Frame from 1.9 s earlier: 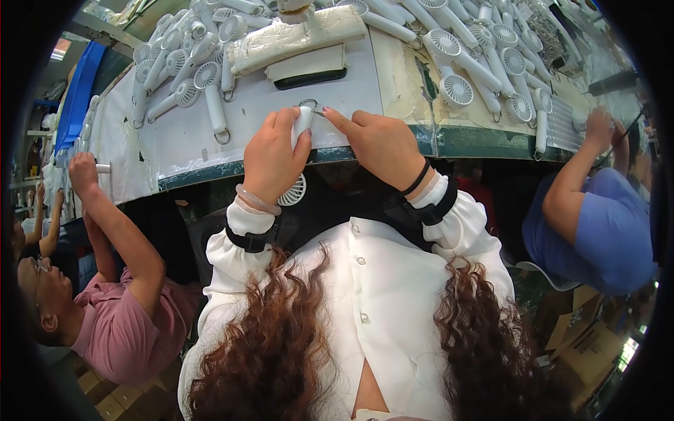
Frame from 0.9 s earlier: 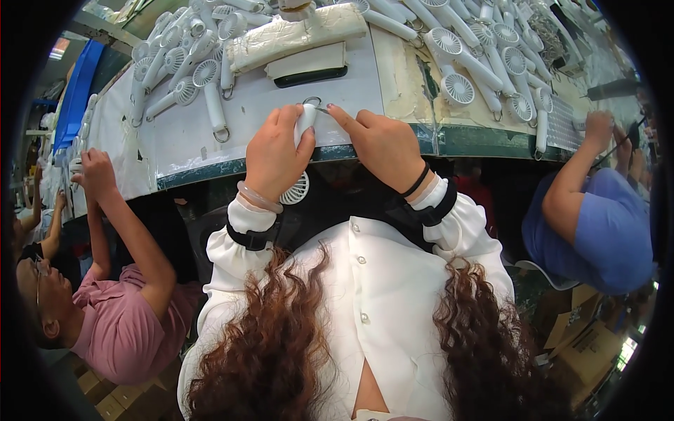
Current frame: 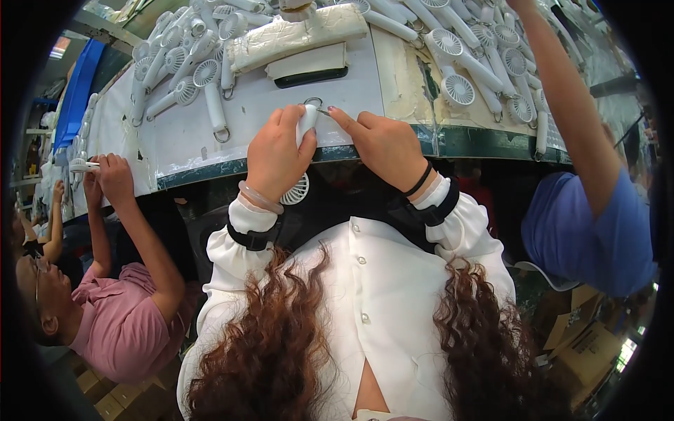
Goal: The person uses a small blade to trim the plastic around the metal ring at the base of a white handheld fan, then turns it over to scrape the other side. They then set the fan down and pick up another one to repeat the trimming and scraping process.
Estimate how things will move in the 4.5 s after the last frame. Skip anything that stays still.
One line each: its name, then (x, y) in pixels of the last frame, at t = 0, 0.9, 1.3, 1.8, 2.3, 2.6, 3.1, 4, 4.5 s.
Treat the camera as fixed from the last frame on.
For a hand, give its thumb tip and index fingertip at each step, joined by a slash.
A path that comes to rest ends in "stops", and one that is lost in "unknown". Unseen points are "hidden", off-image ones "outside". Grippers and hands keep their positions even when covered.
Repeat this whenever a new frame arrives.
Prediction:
small metal utility blade: (343, 120) (340, 115) (352, 96) (351, 98) (347, 121) (344, 121) (345, 120) (347, 128) (343, 115)
right hand: (358, 133)/(331, 110) (355, 128)/(321, 105) (346, 108)/(341, 85) (350, 107)/(342, 92) (353, 128)/(365, 131) (346, 128)/(361, 129) (346, 128)/(360, 129) (344, 133)/(360, 134) (345, 123)/(361, 125)

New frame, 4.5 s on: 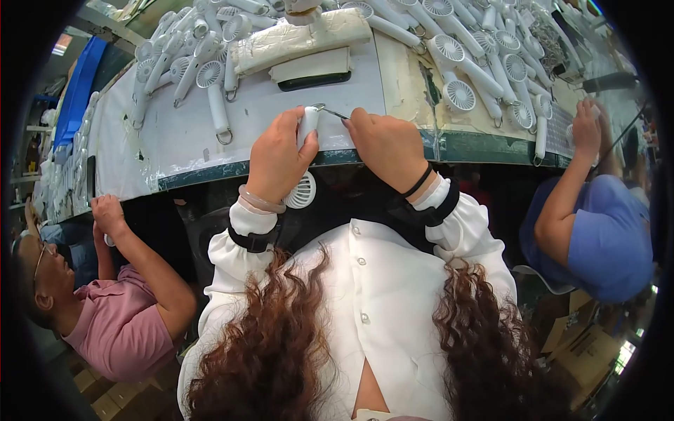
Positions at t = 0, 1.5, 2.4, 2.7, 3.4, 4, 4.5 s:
white handheld fan: (304, 156) (310, 169) (306, 97) (312, 91) (318, 104) (282, 85) (292, 80)
small metal utility blade: (347, 119) (347, 98) (349, 88) (388, 76) stops
left hand: (312, 136)/(302, 114) (317, 139)/(324, 124) (329, 108)/(314, 97) (339, 109)/(316, 96) (332, 120)/(325, 113) (295, 91)/(291, 92) (301, 87)/(292, 89)
right hand: (348, 127)/(363, 129) (340, 109)/(329, 104) (342, 101)/(338, 97) (373, 83)/(367, 79) (379, 83)/(368, 83) stops

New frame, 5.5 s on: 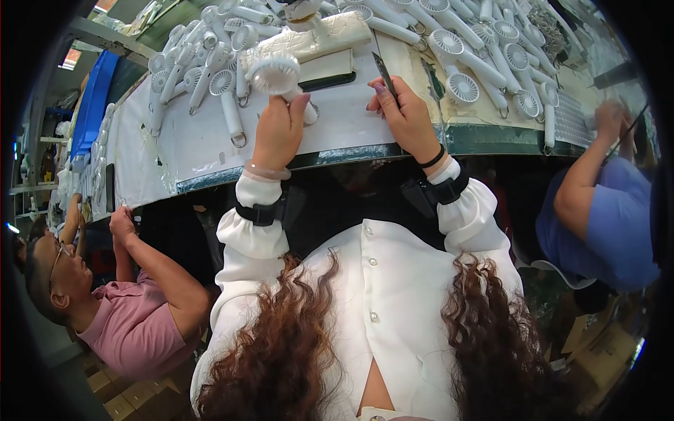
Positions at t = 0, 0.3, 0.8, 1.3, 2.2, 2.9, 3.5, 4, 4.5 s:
white handheld fan: (291, 92) (295, 79) (295, 93) (292, 105) (297, 82) (290, 102) (289, 79) (299, 88) (292, 94)
left hand: (307, 96)/(297, 95) (306, 85)/(296, 86) (303, 102)/(300, 93) (298, 112)/(303, 100) (309, 92)/(296, 86) (292, 108)/(295, 101) (300, 80)/(293, 84) (311, 94)/(302, 94) (305, 96)/(301, 96)

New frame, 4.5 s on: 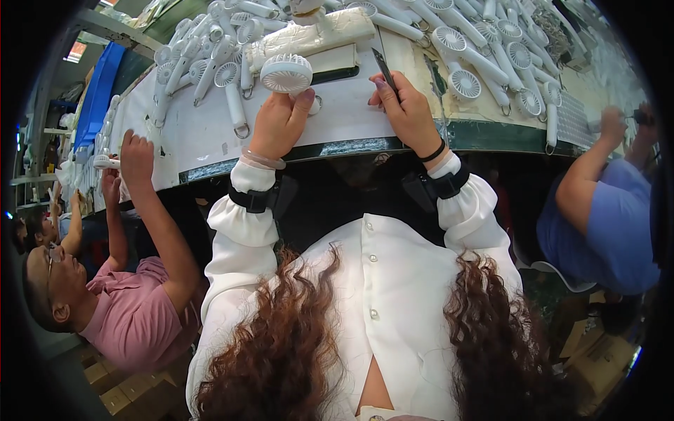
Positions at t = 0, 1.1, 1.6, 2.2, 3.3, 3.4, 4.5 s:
white handheld fan: (296, 87) (296, 152) (333, 158) (331, 140) (322, 137) (322, 137) (315, 142)
small metal utility blade: (385, 73) (380, 71) (361, 72) (370, 70) (357, 119) (357, 119) (351, 113)
left hand: (308, 90)/(304, 90) (325, 143)/(316, 122) (333, 145)/(325, 116) (327, 122)/(339, 111) (317, 117)/(329, 107) (319, 117)/(328, 107) (318, 116)/(310, 113)
right hand: (379, 84)/(373, 82) (372, 81)/(362, 85) (349, 86)/(334, 86) (370, 79)/(351, 78) (365, 124)/(368, 118) (366, 124)/(369, 118) (358, 121)/(372, 118)

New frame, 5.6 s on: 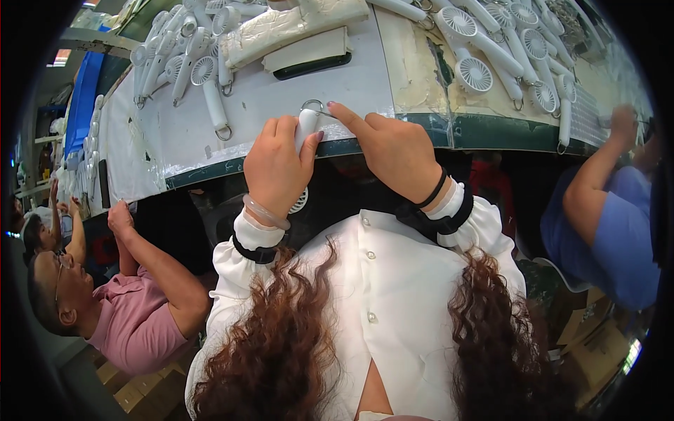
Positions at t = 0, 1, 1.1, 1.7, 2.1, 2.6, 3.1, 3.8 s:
small metal utility blade: (343, 120) (342, 133) stops
left hand: (316, 133)/(297, 128) (311, 145)/(294, 138) stops
right hand: (367, 135)/(331, 108) (363, 146)/(326, 125) (362, 146)/(325, 125) (358, 149)/(323, 127) (359, 148)/(325, 125) (361, 148)/(323, 126) (362, 145)/(327, 124) (356, 154)/(325, 126)

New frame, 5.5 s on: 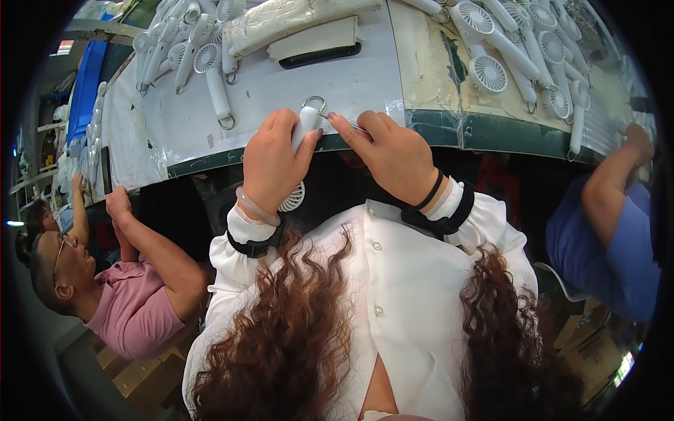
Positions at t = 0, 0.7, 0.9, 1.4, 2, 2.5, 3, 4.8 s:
white handheld fan: (298, 158) (297, 157) (300, 157) (267, 89) (308, 76) (298, 89) (301, 76) (306, 71)
small metal utility blade: (347, 124) (355, 101) (342, 99) (355, 80) (375, 62) (376, 64) hidden (378, 65)
left hand: (315, 133)/(294, 129) (316, 135)/(300, 122) (321, 139)/(307, 123) (223, 107)/(270, 79) (325, 94)/(314, 77) (317, 101)/(313, 87) (325, 89)/(312, 83) (322, 74)/(312, 81)
right hand: (365, 145)/(331, 115) (349, 120)/(344, 90) (334, 121)/(327, 99) (345, 98)/(340, 97) (370, 74)/(360, 60) (371, 76)/(361, 62) unknown

